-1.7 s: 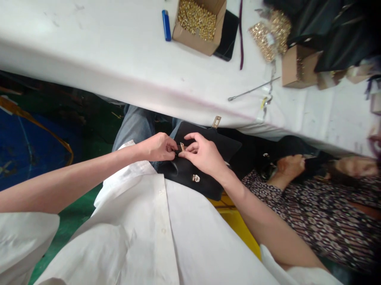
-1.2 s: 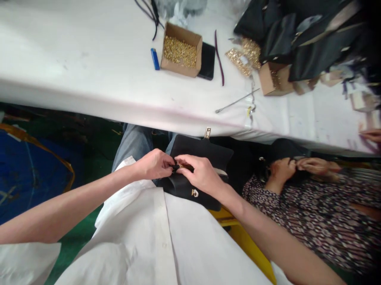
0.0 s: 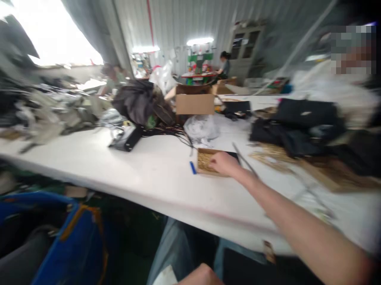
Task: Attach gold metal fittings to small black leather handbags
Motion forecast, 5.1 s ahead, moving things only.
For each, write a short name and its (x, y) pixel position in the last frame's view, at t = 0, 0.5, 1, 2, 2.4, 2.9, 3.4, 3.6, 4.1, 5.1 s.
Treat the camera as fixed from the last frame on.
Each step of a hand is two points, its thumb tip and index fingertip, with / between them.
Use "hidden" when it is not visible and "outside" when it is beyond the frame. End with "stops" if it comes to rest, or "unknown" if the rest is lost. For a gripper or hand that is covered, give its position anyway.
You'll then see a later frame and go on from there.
small gold metal stud: hidden hidden (207, 179) outside hidden hidden hidden hidden hidden hidden

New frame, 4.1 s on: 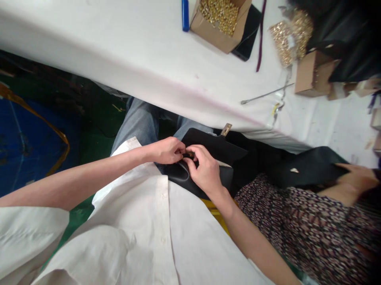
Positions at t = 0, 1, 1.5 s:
small black leather handbag with gold clasp: (207, 164) (204, 163) (221, 159)
left hand: (180, 157)/(179, 160) (177, 179)/(179, 148) unknown
right hand: (190, 159)/(187, 152) (192, 164)/(190, 163) (199, 173)/(195, 166)

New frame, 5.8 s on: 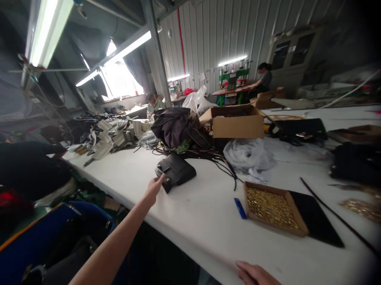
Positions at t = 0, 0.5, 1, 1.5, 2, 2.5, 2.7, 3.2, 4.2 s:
small black leather handbag with wrapped handle: (176, 171) (177, 177) (179, 187) (180, 225) (191, 228) (188, 234) (198, 246) outside hidden

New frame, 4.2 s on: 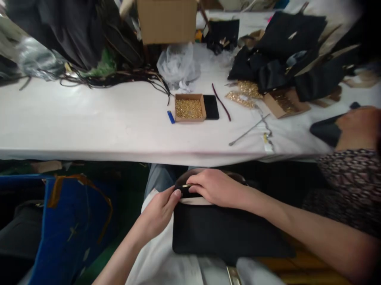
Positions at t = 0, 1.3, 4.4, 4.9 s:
small black leather handbag with wrapped handle: (217, 218) (223, 227) (220, 213) (228, 235)
left hand: (182, 191)/(187, 196) (191, 198)/(190, 190) (184, 199)/(194, 199) (191, 205)/(194, 208)
right hand: (190, 188)/(191, 192) (204, 198)/(198, 200) (258, 112)/(256, 111) (208, 204)/(201, 207)

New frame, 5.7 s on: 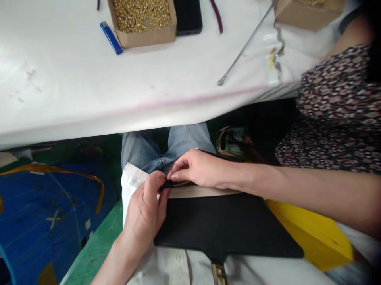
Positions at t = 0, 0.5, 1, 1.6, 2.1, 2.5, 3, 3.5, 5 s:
small black leather handbag with wrapped handle: (217, 210) (217, 208) (217, 210) (214, 207) (213, 204) (213, 198) (209, 198) (203, 197) (199, 201)
left hand: (164, 188)/(166, 181) (168, 192)/(170, 182) (169, 196)/(170, 187) (171, 198)/(167, 190) (164, 190)/(167, 182) (164, 192)/(167, 187) (160, 191)/(165, 184) (159, 190)/(168, 184) (158, 190)/(167, 193)
right hand: (172, 180)/(169, 183) (174, 186)/(174, 183) (170, 195)/(173, 187) (173, 198)/(170, 196) (172, 187)/(168, 190) (176, 193)/(177, 194) (167, 186)/(164, 190) (167, 185)/(165, 188) (167, 179)/(167, 180)

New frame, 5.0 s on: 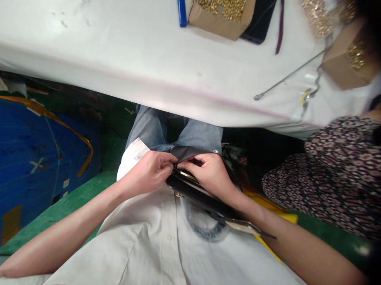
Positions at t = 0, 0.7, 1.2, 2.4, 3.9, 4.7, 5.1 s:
small black leather handbag with wrapped handle: (205, 190) (209, 191) (209, 189) (209, 195) (215, 202) (208, 183) (203, 182)
left hand: (170, 168)/(177, 175) (171, 162)/(182, 164) (174, 158)/(181, 156) (182, 165)/(182, 157) (182, 160)/(180, 149) (176, 155)/(178, 158) unknown
right hand: (180, 163)/(178, 164) (190, 169)/(182, 162) (193, 162)/(182, 156) (189, 162)/(182, 157) (184, 162)/(182, 156) (180, 158)/(176, 147) (184, 156)/(183, 144)

